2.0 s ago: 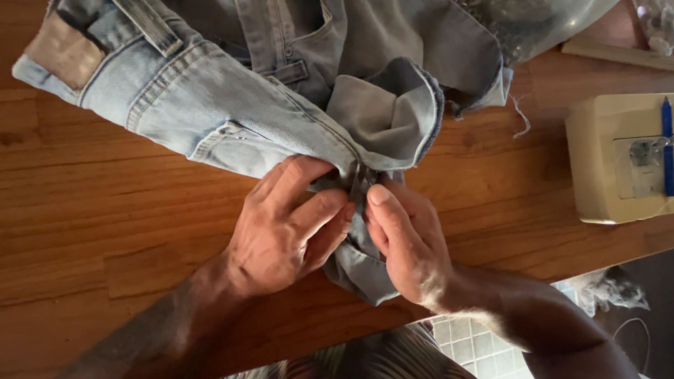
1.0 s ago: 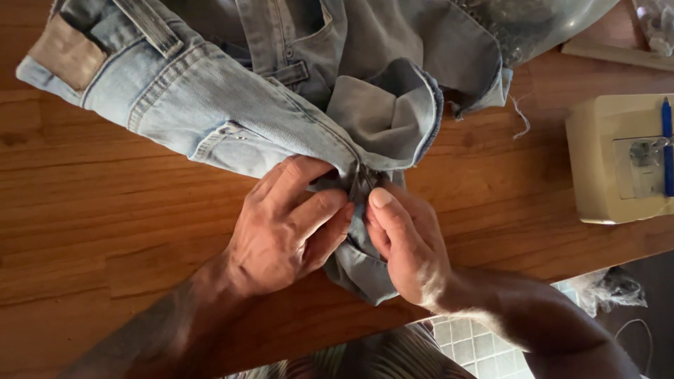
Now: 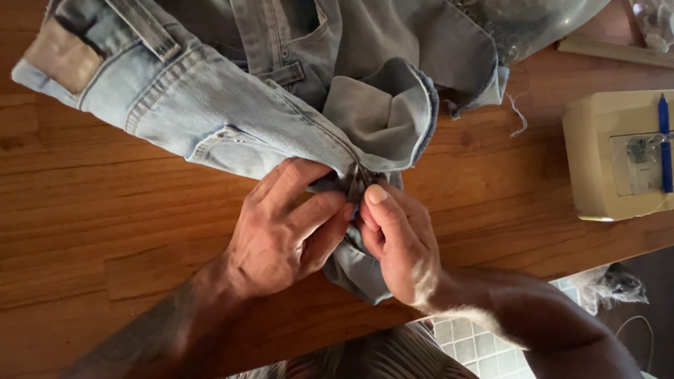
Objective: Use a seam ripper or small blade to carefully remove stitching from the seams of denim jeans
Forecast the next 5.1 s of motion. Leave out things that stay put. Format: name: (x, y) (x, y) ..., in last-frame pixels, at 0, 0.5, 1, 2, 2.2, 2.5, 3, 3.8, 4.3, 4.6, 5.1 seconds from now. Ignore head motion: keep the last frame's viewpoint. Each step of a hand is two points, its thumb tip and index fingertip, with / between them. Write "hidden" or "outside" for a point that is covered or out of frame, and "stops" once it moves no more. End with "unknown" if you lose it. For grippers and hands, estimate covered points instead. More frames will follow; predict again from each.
light blue denim jeans: (303, 107) (304, 105) (311, 108) (315, 110) (316, 111) (320, 115) (330, 119) (340, 139) (315, 135) (310, 131) (309, 136)
blue-handled thread snips: (364, 180) (367, 181) (423, 168) (419, 167) (427, 221) (437, 224) (463, 204) (410, 227) (395, 209) (391, 178) (395, 190)
left hand: (347, 205)/(346, 203) (348, 205)/(344, 200) (331, 207)/(314, 223) (358, 192)/(319, 179) (349, 199)/(292, 154) (237, 111)/(89, 41) (221, 155)/(159, 125) (312, 242)/(308, 221) (241, 149)/(221, 106) (280, 217)/(285, 146) (308, 251)/(315, 198)
right hand: (373, 190)/(381, 229) (376, 192)/(386, 237) (383, 146)/(400, 135) (381, 155)/(391, 146) (378, 194)/(396, 182) (403, 223)/(412, 181) (424, 169)/(442, 157) (378, 203)/(395, 182) (355, 196)/(370, 167) (365, 174)/(377, 134) (379, 162)/(393, 141)

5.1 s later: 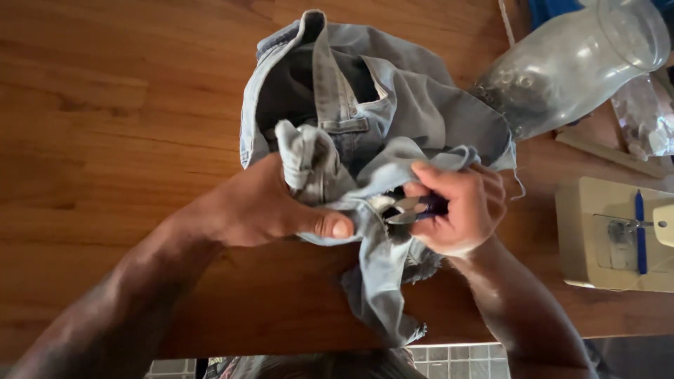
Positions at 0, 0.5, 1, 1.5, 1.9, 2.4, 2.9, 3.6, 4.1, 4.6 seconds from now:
blue-handled thread snips: (419, 207) (432, 171) (445, 162) (451, 228) (391, 211) (388, 209) stops
left hand: (350, 231)/(355, 200) (351, 194)/(366, 152) (351, 179)/(351, 132) (355, 190)/(350, 135) (357, 192)/(356, 150) (359, 199)/(360, 156) (359, 202)/(363, 155) (355, 200)/(365, 157) (357, 203)/(366, 158) (360, 206)/(364, 172)
right hand: (410, 182)/(424, 169) (420, 154)/(425, 152) (417, 146)/(425, 166) (472, 227)/(420, 245) (407, 211)/(390, 250) (400, 209)/(405, 254) (395, 211)/(407, 254) (397, 213)/(408, 257) (397, 212)/(410, 256) (396, 214)/(413, 257)

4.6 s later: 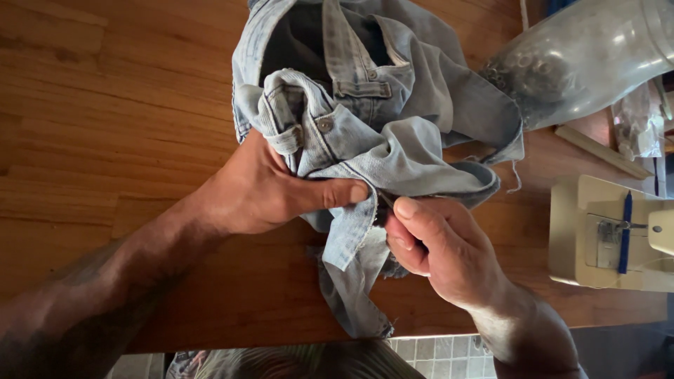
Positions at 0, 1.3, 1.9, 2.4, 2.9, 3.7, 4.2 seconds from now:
light blue denim jeans: (363, 135) (366, 134) (368, 136) (372, 146) (369, 139) stops
blue-handled thread snips: (389, 202) (385, 200) (444, 204) (483, 173) (441, 186) (389, 201) (391, 205)
left hand: (366, 195)/(372, 154) (363, 197)/(375, 156) (369, 205)/(387, 155) (364, 226)/(376, 206) (360, 210)/(383, 169) (361, 178)/(376, 177) (363, 197)/(382, 177)
right hand: (402, 204)/(416, 252) (399, 201)/(415, 252) (394, 203)/(404, 202) (432, 167)/(444, 196) (438, 229)/(430, 276) (404, 208)/(416, 263) (400, 212)/(415, 253)

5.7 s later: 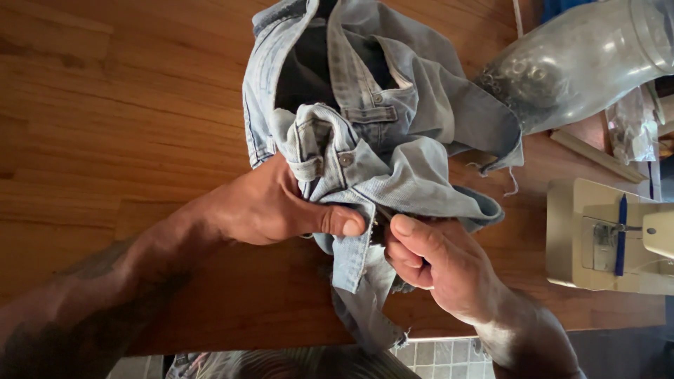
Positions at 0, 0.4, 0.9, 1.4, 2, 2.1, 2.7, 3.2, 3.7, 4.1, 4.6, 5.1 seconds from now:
blue-handled thread snips: (385, 215) (385, 215) (383, 214) (449, 219) (452, 189) (471, 197) (387, 216) (383, 214) (383, 217) stops
left hand: (363, 229)/(383, 191) (359, 228)/(381, 191) (357, 227)/(378, 186) (369, 232)/(394, 175) (365, 227)/(372, 204) (364, 227)/(373, 202) (368, 231)/(383, 173) (365, 229)/(380, 176) (366, 231)/(376, 190) stops
right hand: (400, 220)/(422, 257) (399, 222)/(426, 257) (398, 223)/(425, 259) (409, 198)/(424, 182) (408, 183)/(414, 154) (447, 202)/(437, 176) (398, 224)/(429, 271) (398, 223)/(409, 265) (396, 224)/(413, 273) stops

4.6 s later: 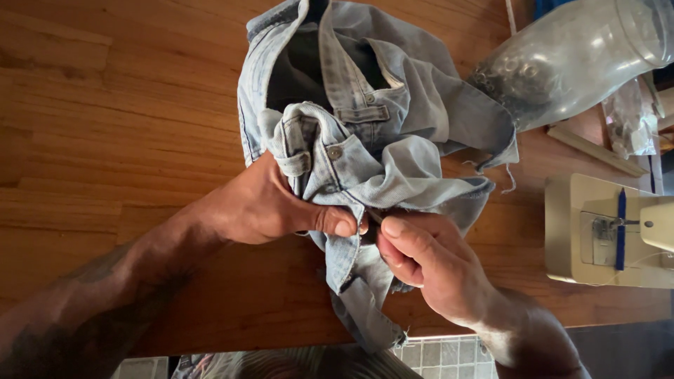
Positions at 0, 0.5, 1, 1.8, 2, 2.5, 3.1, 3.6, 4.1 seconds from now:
light blue denim jeans: (361, 151) (360, 151) (360, 152) (361, 149) (361, 139) (364, 136) (361, 133) (356, 136) (355, 139)
blue-handled thread snips: (376, 217) (376, 217) (408, 215) (462, 212) (461, 215) (452, 190) (451, 229) (385, 205) (386, 204)
left hand: (356, 232)/(368, 188) (357, 233)/(368, 191) (354, 235)/(370, 199) (350, 236)/(369, 163) (326, 135)/(330, 124) (356, 202)/(366, 140) (347, 178)/(346, 126) (351, 181)/(345, 134) (357, 186)/(351, 143)
right hand: (389, 223)/(405, 271) (390, 223)/(407, 270) (395, 241)/(413, 282) (427, 172)/(434, 172) (435, 173)/(439, 167) (415, 180)/(417, 161) (439, 244)/(421, 239) (396, 208)/(395, 253) (397, 202)/(391, 242)

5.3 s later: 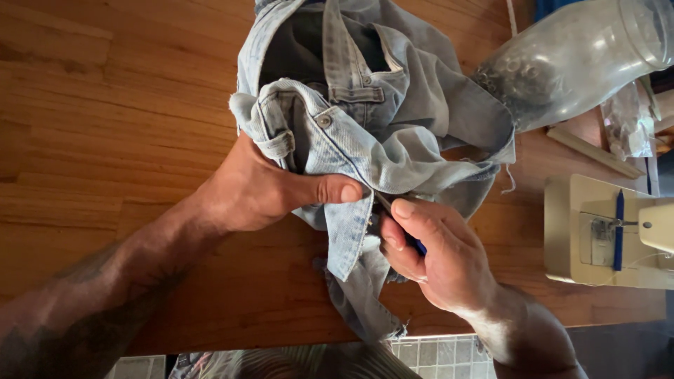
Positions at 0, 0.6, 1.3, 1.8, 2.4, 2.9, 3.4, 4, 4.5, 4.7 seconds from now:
blue-handled thread snips: (391, 208) (390, 208) (393, 208) (385, 207) (455, 209) (437, 181) (397, 233) (391, 208) stops
left hand: (360, 192)/(358, 150) (361, 189)/(361, 149) (362, 193)/(363, 155) (358, 185)/(362, 153) (364, 226)/(381, 163) (360, 221)/(388, 159) (363, 219)/(378, 162) (365, 215)/(371, 145) stops
right hand: (402, 205)/(398, 247) (403, 208)/(401, 252) (404, 204)/(398, 245) (400, 217)/(413, 263) (409, 189)/(423, 177) (404, 173)/(411, 157) (408, 218)/(384, 256) (403, 209)/(398, 252) (404, 211)/(400, 254) (408, 214)/(404, 255)

